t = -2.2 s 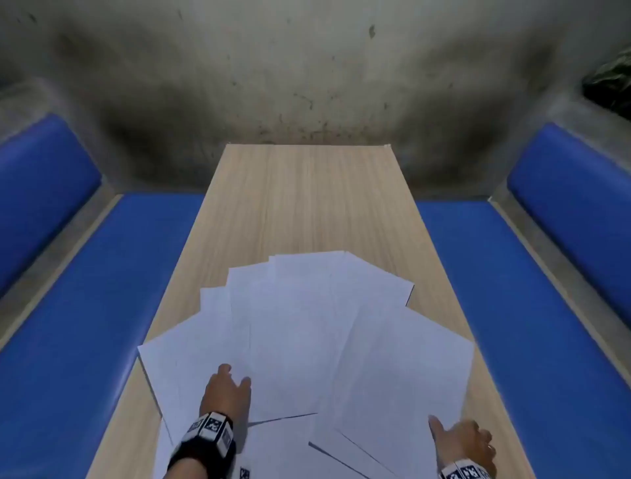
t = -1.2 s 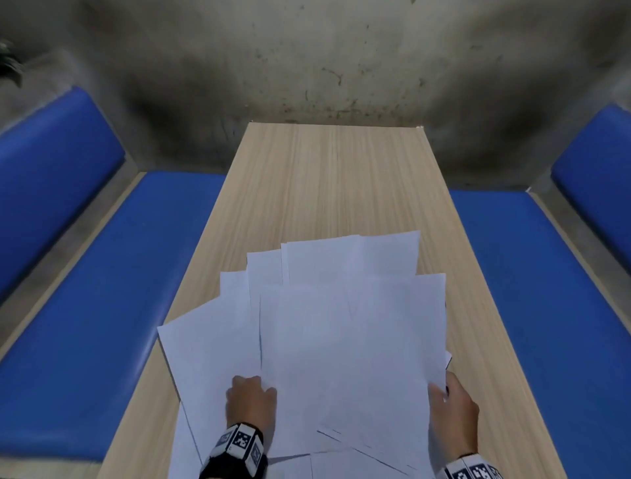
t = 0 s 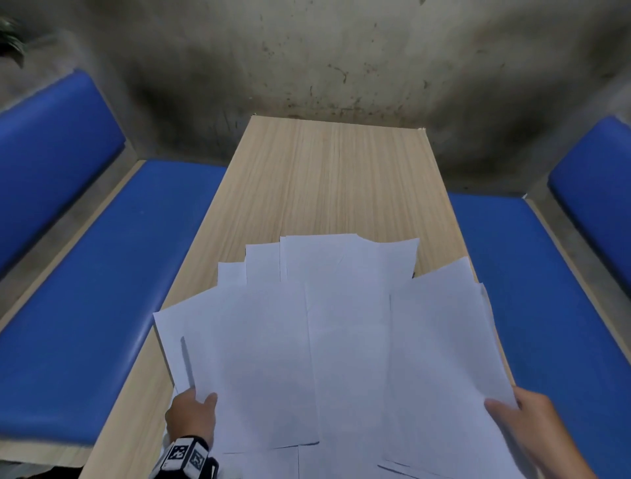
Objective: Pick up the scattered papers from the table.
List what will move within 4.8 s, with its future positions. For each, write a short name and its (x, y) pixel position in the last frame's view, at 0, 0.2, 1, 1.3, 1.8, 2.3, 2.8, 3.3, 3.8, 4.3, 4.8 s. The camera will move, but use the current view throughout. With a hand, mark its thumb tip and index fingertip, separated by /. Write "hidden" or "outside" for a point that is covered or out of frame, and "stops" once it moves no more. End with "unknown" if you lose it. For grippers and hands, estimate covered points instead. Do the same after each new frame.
stack of white papers: (449, 380) (480, 362) (404, 396) (367, 396) (385, 399) (381, 387) (380, 385) (378, 380) (371, 375) (383, 388) (354, 377)
white paper sheet: (254, 365) (249, 367) (320, 364) hidden hidden hidden hidden hidden hidden hidden hidden
bunch of white sheets: hidden hidden hidden (330, 283) (330, 283) (324, 292) (336, 286) (293, 320) (290, 308) (292, 270) hidden
left hand: (213, 394)/(209, 396) (203, 386)/(206, 384) (275, 370)/(281, 343) (313, 414)/(326, 386) (309, 376)/(307, 390) (296, 310)/(296, 316) (314, 310)/(300, 305) (260, 334)/(258, 332) (250, 306)/(247, 303) (246, 278)/(236, 272) (312, 380)/(310, 374)
right hand: (487, 407)/(485, 414) (523, 398)/(527, 407) (401, 416)/(398, 405) (388, 417)/(388, 407) (422, 434)/(419, 415) (416, 409)/(411, 394) (414, 406)/(411, 392) (416, 404)/(413, 388) (404, 400)/(396, 389) (406, 400)/(397, 395) (395, 388)/(393, 383)

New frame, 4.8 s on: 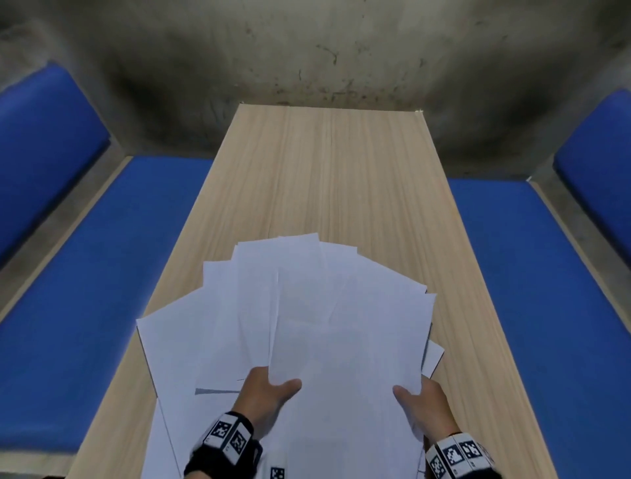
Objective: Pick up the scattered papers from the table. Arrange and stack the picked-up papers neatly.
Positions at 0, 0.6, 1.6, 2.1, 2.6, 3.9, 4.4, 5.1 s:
stack of white papers: (347, 380) (357, 380) (360, 380) (362, 382) (360, 384) (394, 391) (354, 386) (356, 380)
bunch of white sheets: (258, 291) (258, 291) (268, 309) (254, 315) (218, 341) (299, 374) hidden hidden
left hand: (302, 386)/(300, 379) (297, 345)/(295, 359) (236, 338)/(226, 337) (228, 337)/(225, 346) (173, 368)/(167, 365) (247, 365)/(258, 331) (293, 365)/(290, 364) (248, 335)/(229, 344)
right hand: (392, 391)/(391, 385) (392, 381)/(389, 395) (393, 414)/(390, 403) (394, 411)/(391, 401) (394, 413)/(391, 407) (401, 420)/(394, 417) (385, 420)/(382, 408) (390, 418)/(389, 403)

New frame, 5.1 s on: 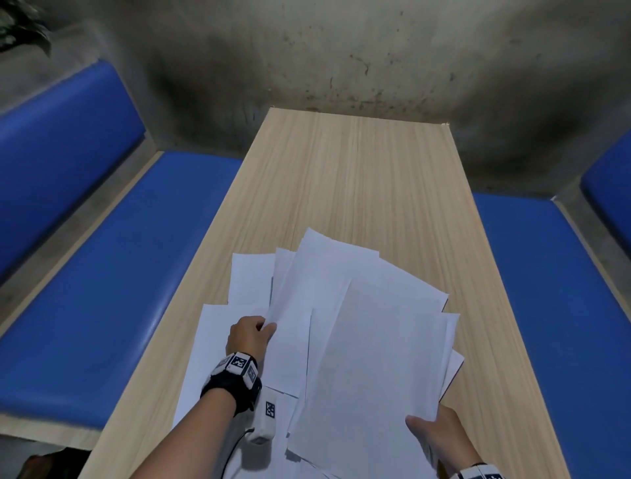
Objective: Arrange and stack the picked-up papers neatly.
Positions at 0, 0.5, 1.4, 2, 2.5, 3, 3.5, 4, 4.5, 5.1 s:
stack of white papers: (375, 380) (372, 380) (374, 382) (374, 385) (374, 386) (375, 382) (396, 376) (353, 374) (342, 372) (353, 374)
bunch of white sheets: (296, 316) (281, 321) (234, 332) (228, 338) (205, 311) (213, 187) (324, 338) hidden hidden hidden
left hand: (272, 326)/(255, 332) (238, 324)/(244, 336) (180, 343)/(184, 343) (193, 351)/(188, 357) (163, 312)/(163, 296) (166, 196)/(162, 193) (286, 344)/(292, 325) (278, 352)/(274, 365) (254, 369)/(258, 380) (285, 366)/(291, 357)
right hand: (408, 420)/(407, 406) (407, 424)/(403, 409) (407, 425)/(403, 409) (407, 427)/(402, 410) (407, 426)/(404, 410) (415, 417)/(407, 401) (396, 401)/(395, 394) (406, 422)/(401, 407) (409, 411)/(408, 404) (408, 425)/(398, 416)

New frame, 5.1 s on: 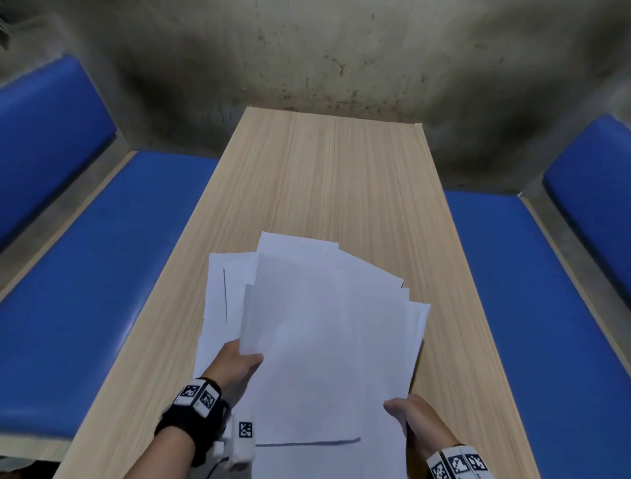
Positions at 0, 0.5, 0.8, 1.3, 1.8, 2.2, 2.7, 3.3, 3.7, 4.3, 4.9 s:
stack of white papers: (330, 365) (346, 371) (351, 372) (350, 372) (352, 373) (351, 372) (351, 370) (350, 369) (349, 369) (369, 374) (339, 373)
bunch of white sheets: hidden (262, 312) (262, 312) (261, 330) (262, 332) (261, 332) (264, 330) (250, 323) (239, 319) (275, 271) hidden
left hand: (263, 361)/(268, 352) (277, 346)/(278, 348) (265, 352)/(249, 346) (241, 354)/(241, 358) (241, 354)/(240, 345) (235, 347)/(234, 353) (241, 342)/(242, 343) (229, 329)/(225, 320) (203, 302)/(196, 312) (222, 252)/(219, 251) (294, 359)/(287, 349)
right hand: (383, 411)/(373, 404) (384, 410)/(379, 390) (388, 409)/(384, 391) (388, 407)/(384, 387) (387, 407)/(385, 388) (388, 407)/(386, 388) (388, 409)/(384, 389) (385, 407)/(381, 389) (386, 402)/(386, 384) (386, 405)/(381, 389) (372, 386)/(375, 382)

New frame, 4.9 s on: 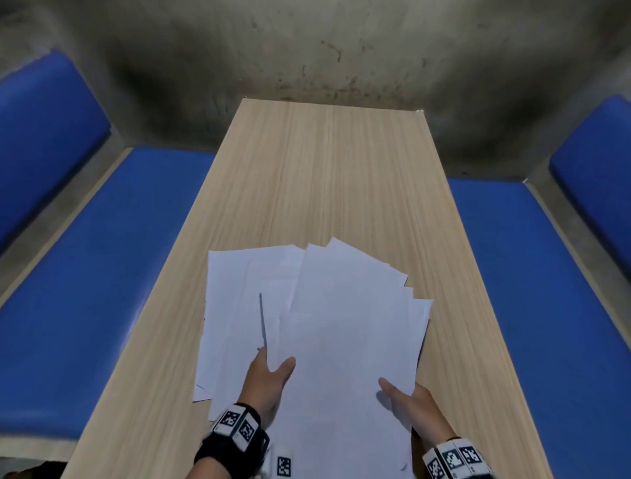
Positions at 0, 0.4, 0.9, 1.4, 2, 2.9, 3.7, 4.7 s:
stack of white papers: (343, 370) (346, 368) (352, 366) (357, 365) (359, 365) (343, 391) (354, 376) (360, 371)
white paper sheet: hidden hidden hidden (357, 282) (363, 282) (320, 228) hidden hidden
left hand: (297, 358)/(290, 347) (289, 338)/(288, 325) (290, 335)/(293, 348) (323, 299)/(324, 303) (321, 287)/(319, 280) (268, 177)/(262, 200) (270, 327)/(270, 329) (258, 329)/(235, 314)
right hand: (378, 383)/(380, 378) (377, 391)/(375, 381) (376, 397)/(371, 387) (382, 403)/(375, 392) (386, 403)/(377, 392) (383, 394)/(377, 389) (393, 391)/(387, 376) (401, 382)/(395, 370)

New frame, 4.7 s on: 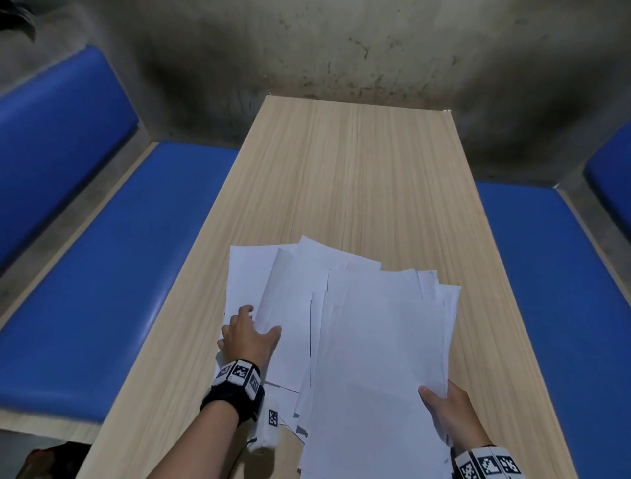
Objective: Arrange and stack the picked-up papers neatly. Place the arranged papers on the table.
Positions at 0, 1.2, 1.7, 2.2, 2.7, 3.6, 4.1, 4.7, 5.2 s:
stack of white papers: (380, 375) (378, 377) (377, 376) (402, 383) (386, 377) (407, 372) (393, 365) (337, 371) (345, 349)
bunch of white sheets: (291, 316) (272, 321) (257, 264) (315, 280) hidden hidden hidden hidden hidden
white paper sheet: hidden hidden (281, 385) (281, 385) (281, 385) (297, 325) (280, 322) hidden hidden
white paper sheet: (245, 281) (245, 281) (245, 281) (245, 281) (245, 281) (245, 281) (275, 321) hidden hidden
left hand: (278, 327)/(255, 310) (250, 336)/(243, 327) (223, 282)/(221, 294) (280, 300)/(279, 285) (333, 362)/(329, 362) (260, 338)/(258, 351) (245, 350)/(240, 339) (284, 333)/(296, 346) (305, 355)/(307, 338)
right hand: (423, 390)/(417, 377) (421, 393)/(413, 385) (423, 391)/(417, 379) (420, 395)/(411, 384) (416, 399)/(416, 378) (440, 396)/(441, 381) (428, 396)/(426, 379) (383, 385)/(378, 360) (389, 371)/(394, 354)

